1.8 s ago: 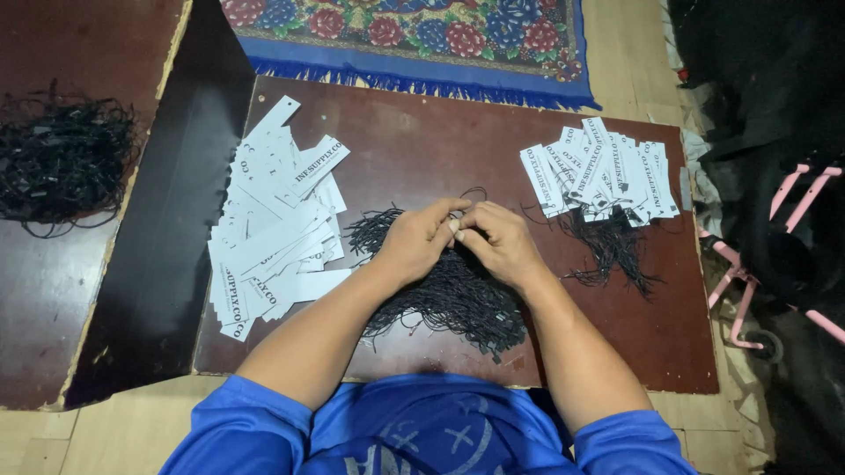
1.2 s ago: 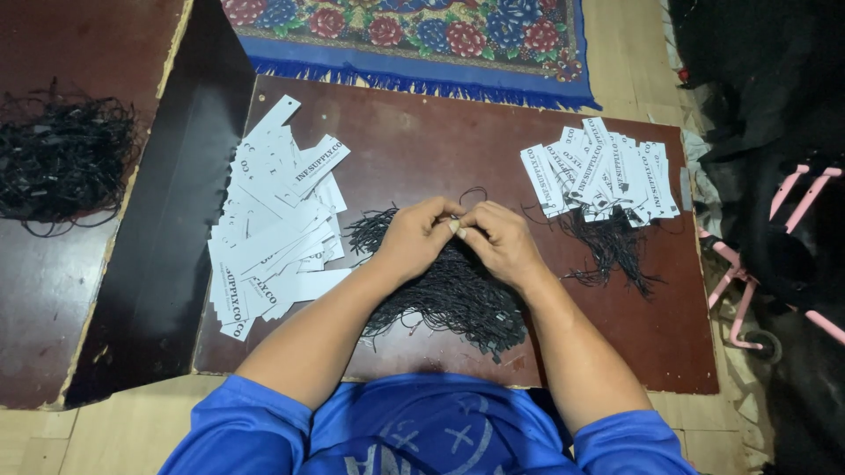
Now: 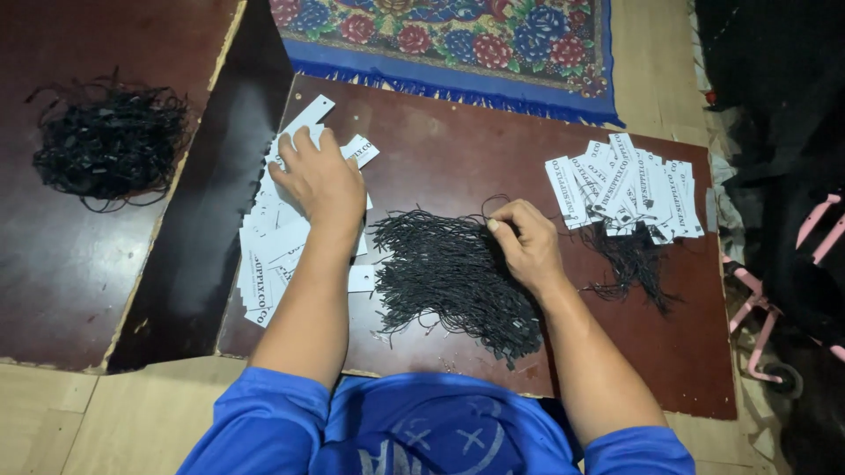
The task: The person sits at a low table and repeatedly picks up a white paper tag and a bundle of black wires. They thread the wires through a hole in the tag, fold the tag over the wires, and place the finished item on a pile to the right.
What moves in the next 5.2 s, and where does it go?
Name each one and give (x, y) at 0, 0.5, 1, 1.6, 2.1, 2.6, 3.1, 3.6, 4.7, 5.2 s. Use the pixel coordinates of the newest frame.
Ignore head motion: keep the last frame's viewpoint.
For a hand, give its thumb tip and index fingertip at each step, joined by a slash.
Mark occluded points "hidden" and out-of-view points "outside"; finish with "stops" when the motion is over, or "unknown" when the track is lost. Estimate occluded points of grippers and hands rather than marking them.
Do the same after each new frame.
white paper tag: (357, 153) (357, 153) (357, 153) (335, 147) (340, 142) (356, 135) (433, 173) (433, 173) (487, 221) (486, 221)
left hand: (346, 162)/(328, 136) (336, 166)/(319, 160) (343, 168)/(318, 160) (326, 158)/(321, 161) (331, 150)/(327, 157) (347, 145)/(342, 153) (417, 184)/(427, 161) (422, 179)/(423, 176) (475, 236)/(489, 220) (472, 234)/(486, 220)

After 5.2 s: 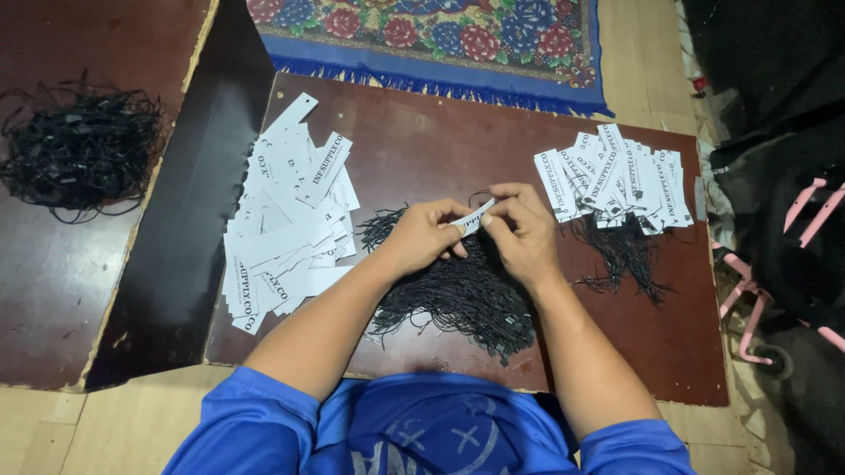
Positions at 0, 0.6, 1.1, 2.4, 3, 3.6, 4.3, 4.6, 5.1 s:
white paper tag: (471, 218) (464, 211) (468, 209) (459, 218) (465, 224) (466, 233) stops
left hand: (457, 231)/(471, 217) (463, 228)/(475, 193) (469, 225)/(476, 190) (462, 213)/(453, 184) (465, 220)/(472, 203) (470, 224)/(478, 209) (466, 229)/(479, 208) (469, 225)/(484, 202) (465, 226)/(475, 207)
right hand: (486, 214)/(489, 217) (494, 213)/(495, 217) (493, 212)/(494, 214) (468, 228)/(469, 232) (469, 226)/(469, 231) (479, 218)/(480, 224) (485, 213)/(486, 219) (485, 213)/(486, 219) (478, 217)/(481, 224)

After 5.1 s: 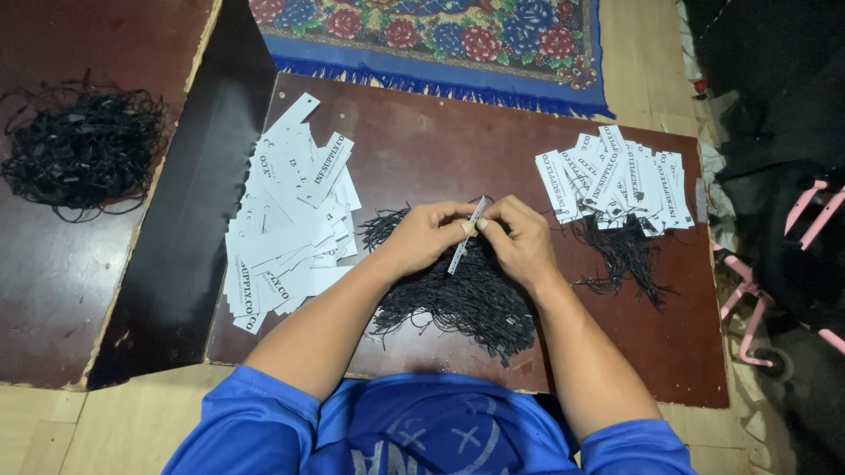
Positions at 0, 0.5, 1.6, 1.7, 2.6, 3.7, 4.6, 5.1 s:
left hand: (466, 227)/(477, 207) (468, 228)/(477, 209) (469, 229)/(482, 206) (469, 230)/(481, 207) (469, 233)/(479, 210) (470, 238)/(482, 212) stops

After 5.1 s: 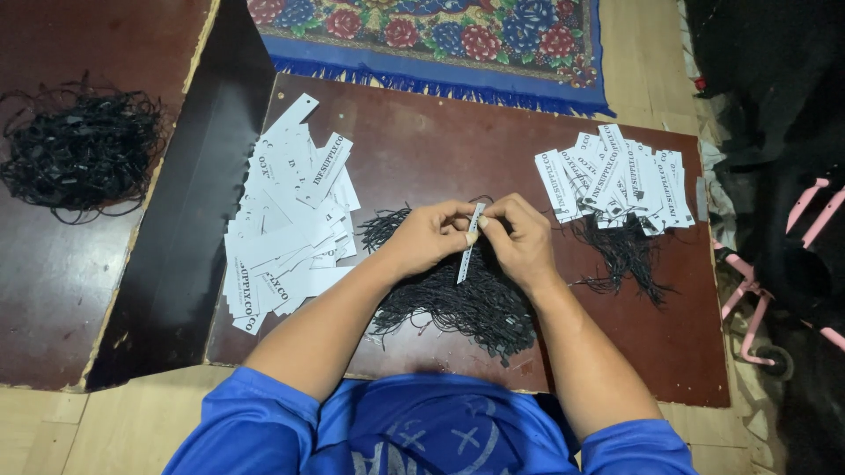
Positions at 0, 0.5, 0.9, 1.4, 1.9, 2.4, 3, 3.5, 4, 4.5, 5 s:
white paper tag: (470, 244) (470, 244) (466, 246) (463, 247) (464, 246) (460, 246) (460, 247) (457, 255) stops
left hand: (473, 240)/(481, 210) (471, 242)/(480, 210) (475, 234)/(484, 211) (472, 232)/(480, 212) (473, 228)/(481, 208) (470, 225)/(481, 207) (471, 228)/(480, 211) (468, 220)/(472, 221) (469, 223)/(469, 224) (464, 221)/(466, 225) (464, 221)/(463, 228)
right hand: (483, 216)/(483, 220) (484, 215)/(485, 220) (480, 218)/(480, 224) (482, 217)/(483, 223) (480, 217)/(481, 224) (483, 215)/(484, 221) (479, 218)/(481, 226) (473, 225)/(476, 231) stops

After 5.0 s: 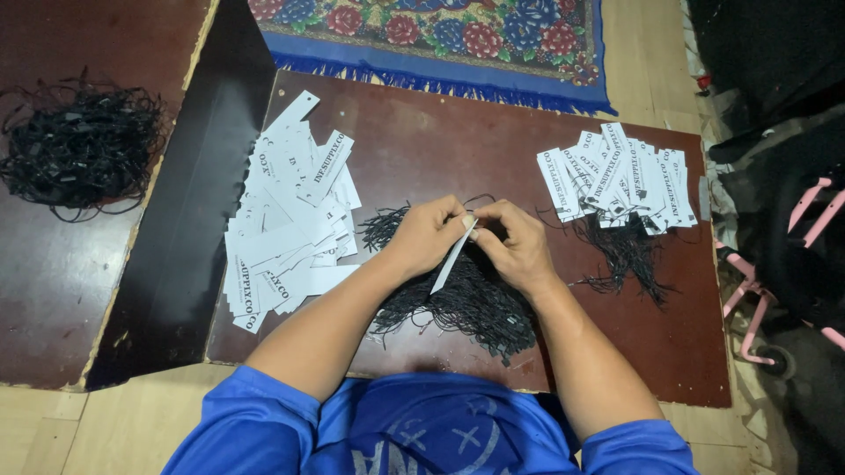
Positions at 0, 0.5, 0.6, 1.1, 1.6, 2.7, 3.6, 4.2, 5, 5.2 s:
white paper tag: (453, 255) (455, 253) (458, 255) (464, 256) (462, 257) (460, 259) (452, 248) (455, 235) (461, 213) (460, 211)
left hand: (465, 220)/(464, 227) (464, 217)/(464, 226) (462, 217)/(464, 226) (462, 219)/(464, 229) (463, 219)/(463, 229) (464, 219)/(465, 229) (460, 216)/(461, 223) (456, 208)/(456, 219) (446, 195)/(445, 202) (443, 189)/(441, 194)
right hand: (472, 228)/(474, 216) (473, 225)/(474, 228) (473, 226)/(474, 229) (472, 228)/(474, 227) (470, 229)/(473, 228) (472, 234)/(470, 213) (474, 231)/(479, 222) (473, 229)/(475, 234) stops

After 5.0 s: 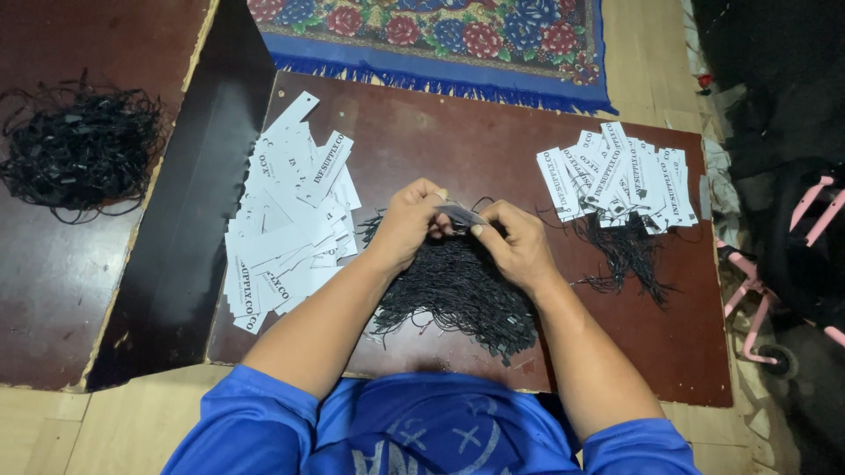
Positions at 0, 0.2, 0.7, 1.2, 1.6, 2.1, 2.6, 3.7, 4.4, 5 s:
white paper tag: (461, 214) (460, 211) (460, 210) (471, 206) (474, 196) (489, 185) (502, 177) (518, 165) stops
black string loop: (471, 206) (468, 207) (438, 192) (465, 218) (473, 229) (475, 221) (477, 218) stops
left hand: (446, 195)/(445, 202) (443, 190)/(441, 194) (429, 177)/(428, 185) (457, 216)/(464, 214) (465, 234)/(463, 233) (463, 226)/(456, 230) (463, 226)/(455, 231) (469, 229)/(463, 235) (470, 236)/(463, 242) (460, 220)/(456, 227)
right hand: (476, 224)/(480, 228) (474, 224)/(479, 230) (477, 223)/(481, 229) (478, 220)/(484, 226) (480, 218)/(485, 223) (491, 211)/(492, 215) (501, 205)/(499, 208) (516, 198)/(514, 200) stops

